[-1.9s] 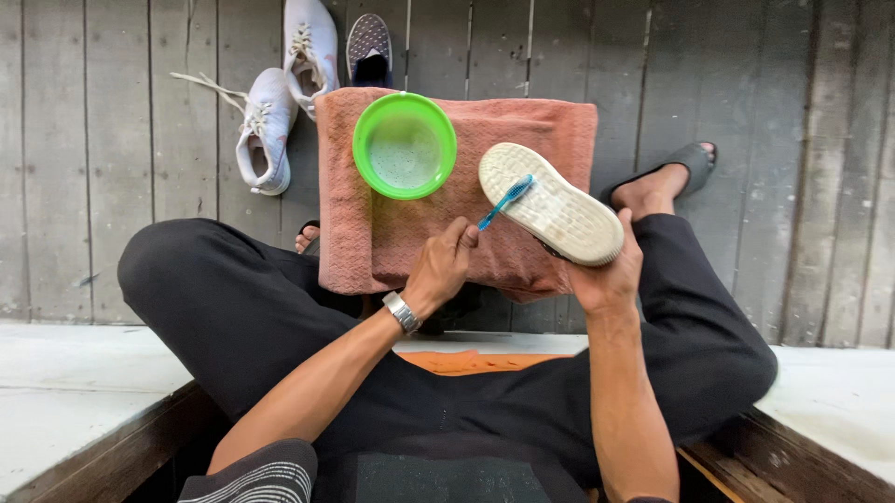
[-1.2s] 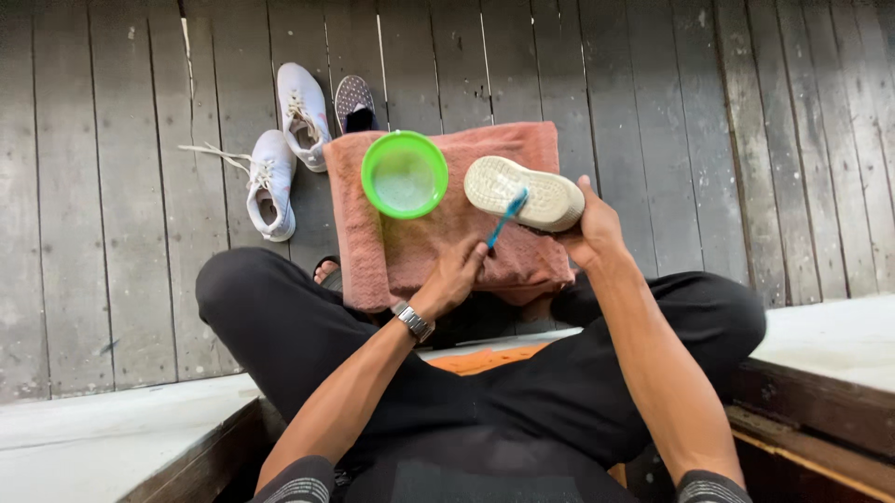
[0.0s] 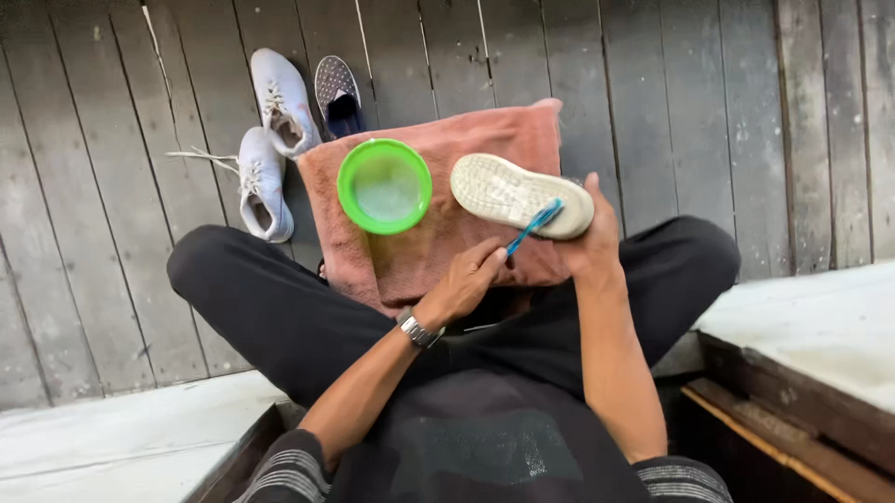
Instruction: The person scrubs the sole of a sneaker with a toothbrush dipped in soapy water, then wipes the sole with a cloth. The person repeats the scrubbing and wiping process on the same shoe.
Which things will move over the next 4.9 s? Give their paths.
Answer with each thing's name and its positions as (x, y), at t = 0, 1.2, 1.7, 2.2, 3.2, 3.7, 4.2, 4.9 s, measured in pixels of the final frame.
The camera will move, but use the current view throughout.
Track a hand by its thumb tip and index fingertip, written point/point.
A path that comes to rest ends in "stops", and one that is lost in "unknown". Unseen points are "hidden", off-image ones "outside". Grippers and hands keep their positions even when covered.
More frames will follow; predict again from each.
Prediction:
blue toothbrush: (530, 231) (501, 224) (492, 218) (501, 221) (509, 208) (523, 217) (518, 211) (540, 226)
left hand: (508, 252)/(513, 258) (480, 244)/(491, 248) (472, 237)/(479, 249) (482, 239)/(489, 253) (495, 230)/(498, 247) (506, 236)/(512, 251) (501, 227)/(504, 254) (520, 246)/(520, 272)
right hand: (594, 173)/(558, 181) (573, 197)/(534, 191) (574, 194)/(538, 189) (576, 197)/(554, 189) (584, 195)/(571, 178) (584, 196)/(571, 184) stops

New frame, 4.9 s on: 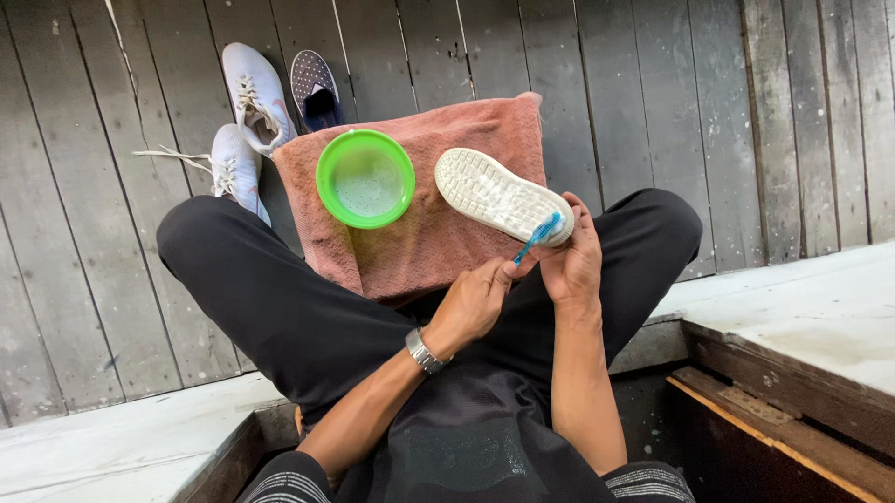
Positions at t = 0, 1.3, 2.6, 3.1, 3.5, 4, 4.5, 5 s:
blue toothbrush: (533, 242) (533, 237) (513, 224) (482, 209) (477, 212) (464, 209) (468, 211) (449, 200)
left hand: (512, 263)/(512, 289) (512, 257)/(510, 282) (493, 246)/(499, 265) (464, 227)/(465, 248) (455, 241)/(467, 249) (450, 231)/(451, 250) (452, 230)/(450, 257) (434, 222)/(440, 243)

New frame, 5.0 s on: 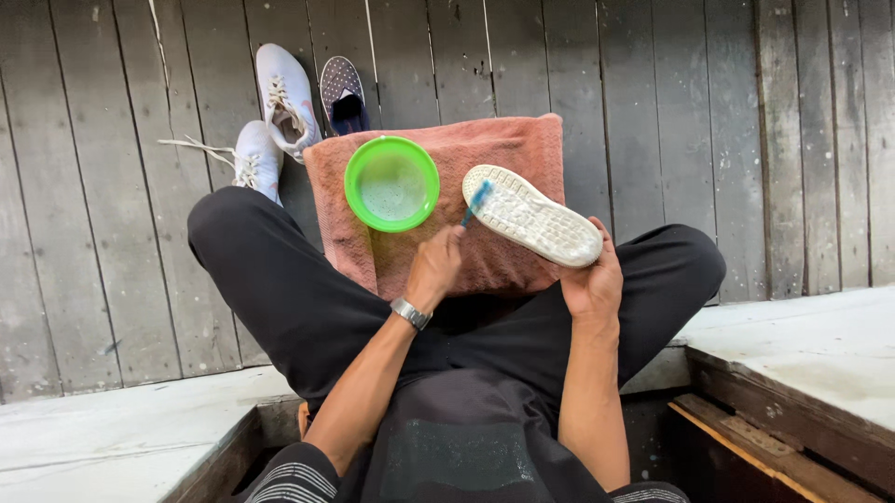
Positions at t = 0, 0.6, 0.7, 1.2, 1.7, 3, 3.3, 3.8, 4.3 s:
blue toothbrush: (473, 210) (480, 214) (472, 205) (517, 229) (494, 209) (486, 227) (478, 225) (501, 232) (497, 211)
left hand: (456, 229)/(459, 251) (461, 239)/(473, 251) (457, 223)/(461, 243) (496, 251)/(504, 261) (476, 227)/(475, 244) (471, 250)/(474, 264) (463, 254)/(470, 251) (480, 257)/(490, 258) (481, 230)/(481, 245)

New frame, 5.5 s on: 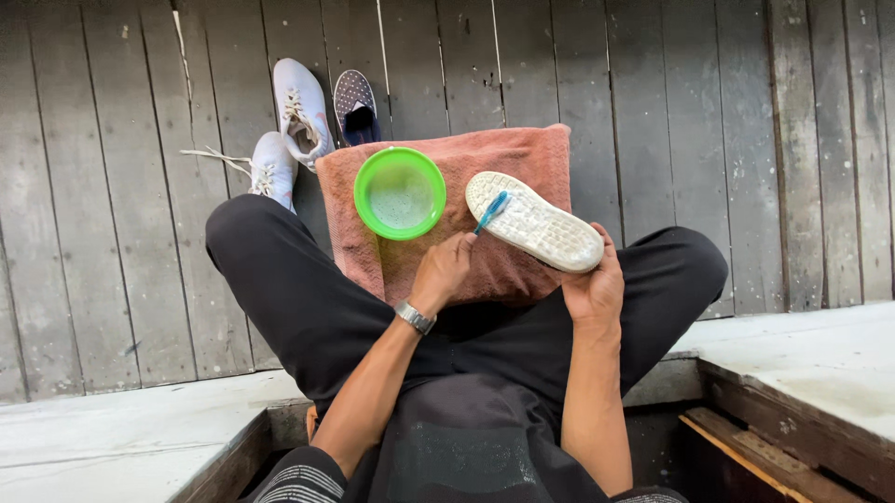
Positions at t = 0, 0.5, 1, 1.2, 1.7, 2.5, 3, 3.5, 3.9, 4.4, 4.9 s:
blue toothbrush: (487, 219) (490, 238) (480, 219) (492, 220) (487, 208) (487, 211) (481, 208) (477, 206) (467, 206) (474, 218) (469, 199)
left hand: (469, 235)/(471, 252) (473, 258)/(475, 274) (458, 246)/(470, 247) (472, 244)/(480, 250) (475, 223)/(472, 249) (469, 236)/(480, 242) (473, 226)/(475, 249) (462, 224)/(471, 249) (460, 221)/(460, 245) (465, 235)/(464, 261) (460, 218)/(465, 238)

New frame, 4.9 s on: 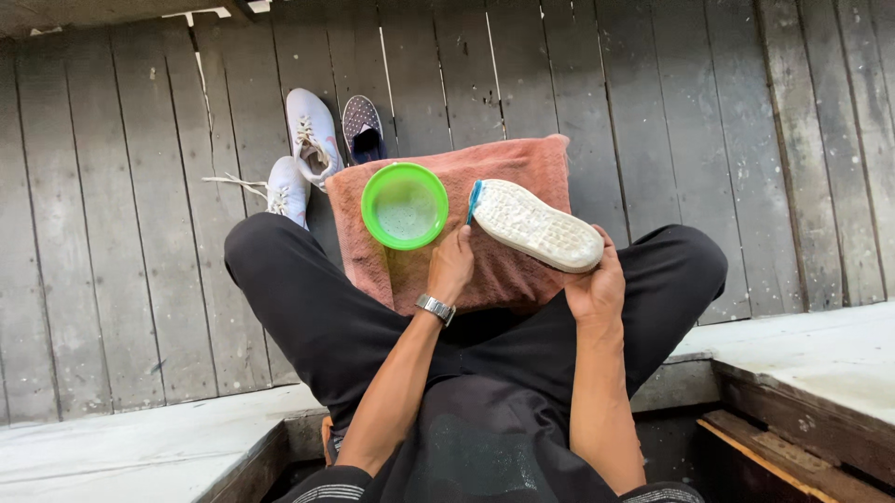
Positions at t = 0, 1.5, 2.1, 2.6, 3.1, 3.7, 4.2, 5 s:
slip-on sneaker with white sole: (537, 226) (555, 239) (552, 239) (551, 237) (552, 238) (550, 237) stops
blue toothbrush: (471, 208) (473, 235) (477, 240) (474, 239) (484, 243) (517, 258) (533, 260) (548, 257)
left hand: (463, 226)/(470, 246) (463, 252)/(460, 275) (466, 261)/(470, 280) (462, 261)/(469, 267) (473, 261)/(475, 279) (499, 274)/(496, 295) (518, 278)/(515, 294) (527, 272)/(521, 294)
right hand: (602, 239)/(595, 228) (617, 238)/(613, 223) (613, 240)/(609, 223) (610, 236)/(605, 220) (610, 238)/(605, 220) (613, 236)/(609, 219) (610, 238)/(606, 222) (613, 239)/(604, 225)

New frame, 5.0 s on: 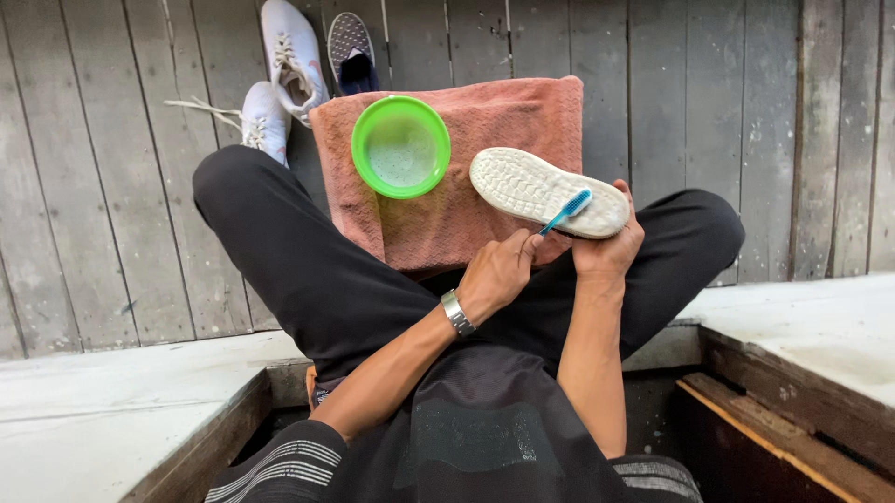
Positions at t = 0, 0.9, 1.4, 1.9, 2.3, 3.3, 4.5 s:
blue toothbrush: (559, 218) (562, 232) (544, 218) (563, 226) (569, 226) (564, 233) (555, 238)
left hand: (536, 234)/(525, 256) (540, 252)/(527, 278) (527, 235)/(525, 258) (540, 245)/(531, 263) (542, 245)/(531, 262) (542, 247)/(531, 265) (530, 253)/(517, 268)

